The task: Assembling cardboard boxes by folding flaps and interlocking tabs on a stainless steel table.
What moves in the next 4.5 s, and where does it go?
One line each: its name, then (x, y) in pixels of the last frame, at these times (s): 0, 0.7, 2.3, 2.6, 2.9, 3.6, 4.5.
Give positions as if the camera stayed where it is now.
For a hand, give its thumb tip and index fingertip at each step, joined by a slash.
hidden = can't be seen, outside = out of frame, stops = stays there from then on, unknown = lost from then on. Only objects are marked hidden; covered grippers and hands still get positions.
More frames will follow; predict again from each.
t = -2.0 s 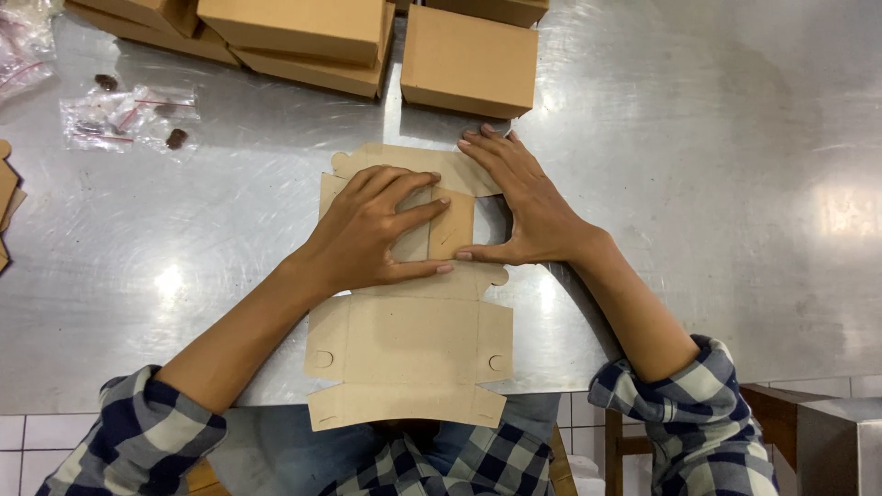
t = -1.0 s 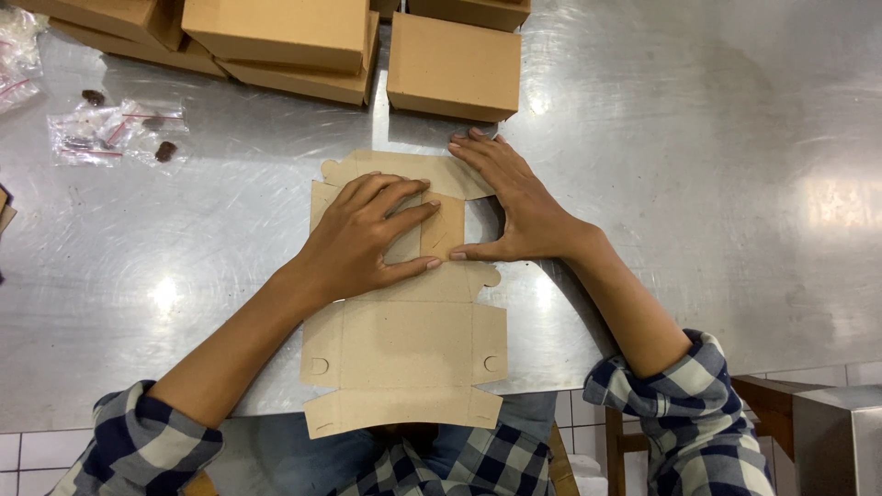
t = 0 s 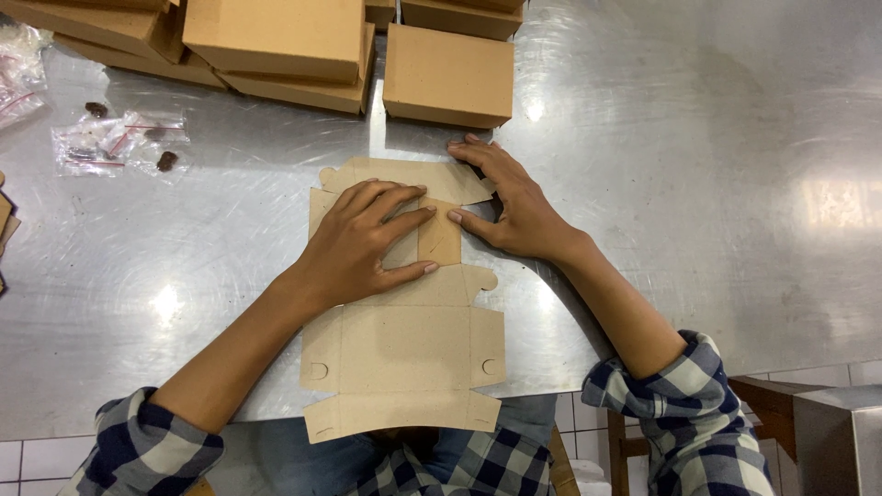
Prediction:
left hand: (430, 264)/(432, 213) (528, 451)/(560, 459) unknown
right hand: (450, 216)/(447, 151) (454, 225)/(438, 187) (451, 221)/(436, 187) (452, 212)/(424, 187) (435, 211)/(391, 201) (414, 190)/(376, 185) (395, 217)/(372, 222)

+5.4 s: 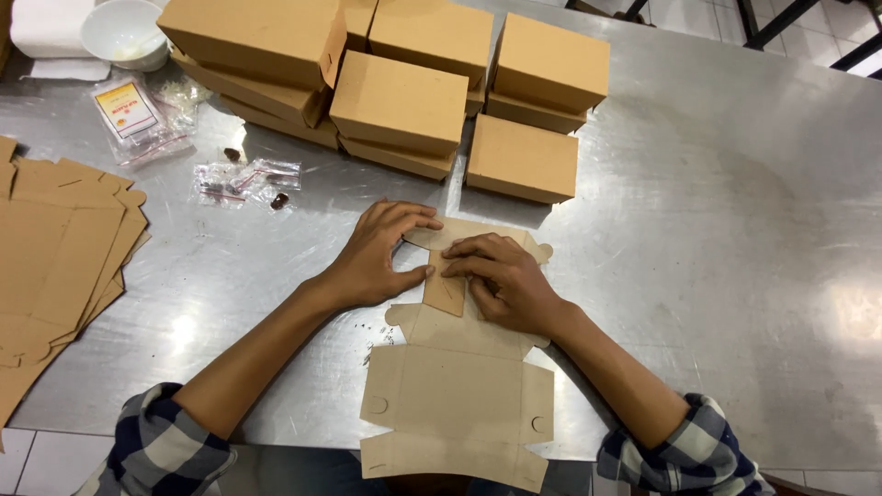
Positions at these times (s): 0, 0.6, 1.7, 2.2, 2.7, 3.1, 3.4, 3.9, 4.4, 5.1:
left hand: (430, 274)/(440, 230) (431, 293)/(442, 232) (430, 282)/(441, 231) (429, 269)/(439, 231) (429, 273)/(438, 230) (431, 294)/(442, 234) (429, 287)/(443, 236) (430, 267)/(438, 233) (433, 295)/(442, 234) (447, 290)/(441, 265)
right hand: (470, 273)/(448, 276) (471, 273)/(448, 276) (471, 273)/(448, 277) (472, 274)/(450, 277) (472, 272)/(450, 277) (473, 272)/(450, 277) (473, 274)/(450, 277) (473, 273)/(451, 278) (473, 274)/(451, 277) (502, 277)/(485, 250)

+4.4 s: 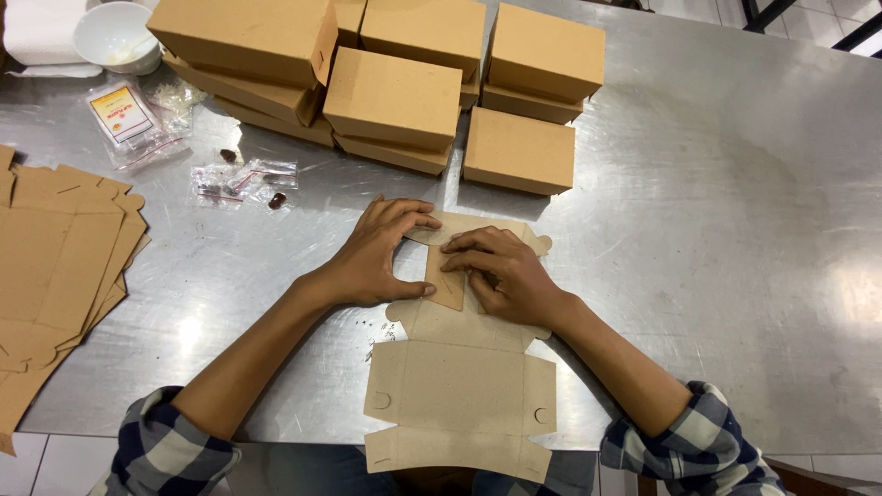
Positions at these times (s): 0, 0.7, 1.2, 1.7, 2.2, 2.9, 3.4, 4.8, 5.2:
flat die-cut cardboard box blank: (464, 338) (468, 345) (473, 347) (458, 355) (478, 363) (469, 354) (471, 340) stops
left hand: (432, 290)/(439, 229) (446, 285)/(439, 260) (470, 314)/(445, 266) (421, 279)/(425, 263) (513, 443)/(507, 346) (496, 277)/(479, 276) (486, 301)/(487, 264) (496, 323)/(503, 260) (496, 323)/(505, 260)
right hand: (471, 268)/(450, 271) (500, 270)/(482, 244) (554, 296)/(549, 253) (505, 321)/(500, 271) (522, 319)/(518, 277) (517, 295)/(513, 288) (505, 317)/(497, 232) (511, 310)/(499, 234) (512, 283)/(500, 233)

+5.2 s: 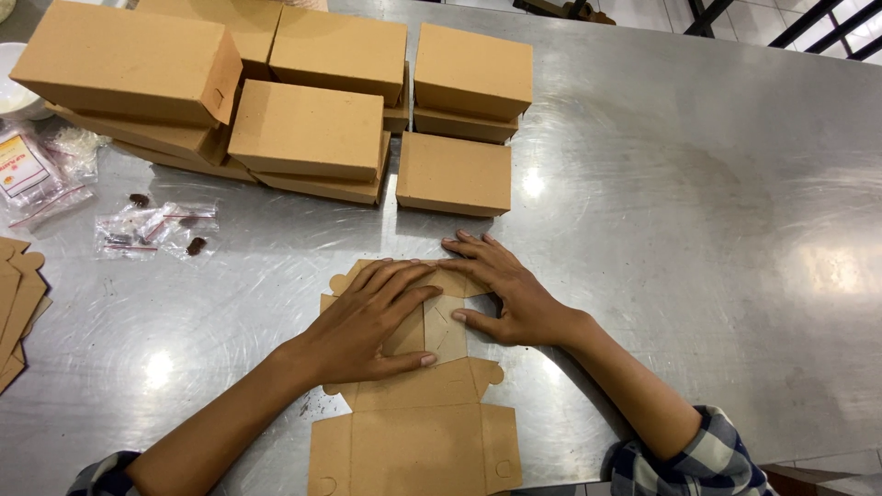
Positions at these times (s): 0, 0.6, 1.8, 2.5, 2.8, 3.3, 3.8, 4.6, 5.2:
flat die-cut cardboard box blank: (415, 386) (416, 386) (413, 387) (412, 385) (405, 390) (407, 393) (400, 398) (413, 392) (415, 394)
left hand: (437, 362)/(443, 293) (437, 362)/(442, 293) (436, 362)/(441, 292) (421, 350)/(430, 288) (325, 286)/(320, 265) (325, 333)/(316, 304) (353, 324)/(375, 297) (367, 359)/(383, 274) (364, 331)/(381, 273)
right hand: (453, 316)/(437, 264) (454, 318)/(438, 263) (456, 306)/(436, 266) (454, 344)/(436, 268) (451, 322)/(435, 274) (420, 312)/(364, 314) (429, 308)/(392, 290) (409, 334)/(386, 344) (411, 335)/(388, 344)

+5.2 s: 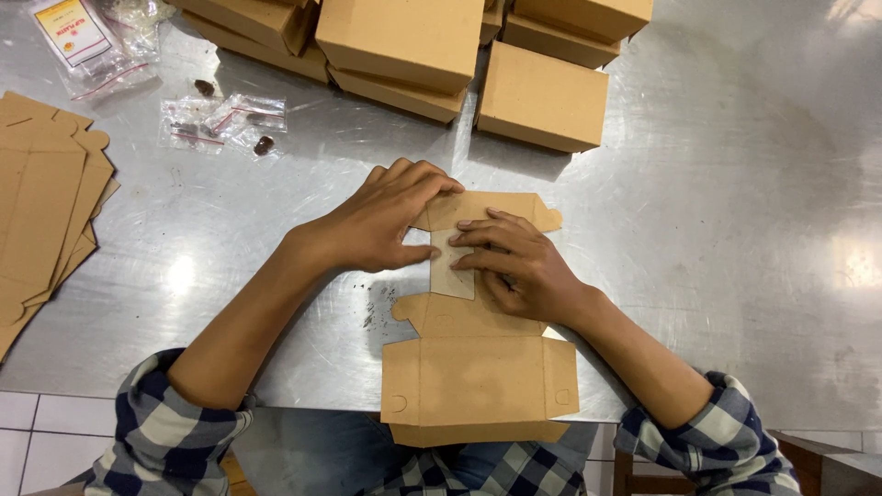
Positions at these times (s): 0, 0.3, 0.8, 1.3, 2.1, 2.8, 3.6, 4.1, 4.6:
left hand: (432, 255)/(455, 197) (431, 284)/(460, 194) (430, 261)/(457, 184) (428, 239)/(460, 185) (433, 277)/(460, 190) (428, 235)/(457, 189) (434, 279)/(459, 214) (442, 245)/(461, 220) (437, 258)/(459, 228)
right hand: (480, 264)/(457, 270) (480, 263)/(457, 269) (481, 262)/(456, 270) (480, 262)/(457, 270) (481, 262)/(458, 270) (483, 262)/(459, 270) (482, 262)/(459, 270) (489, 257)/(466, 258) (493, 255)/(476, 228)

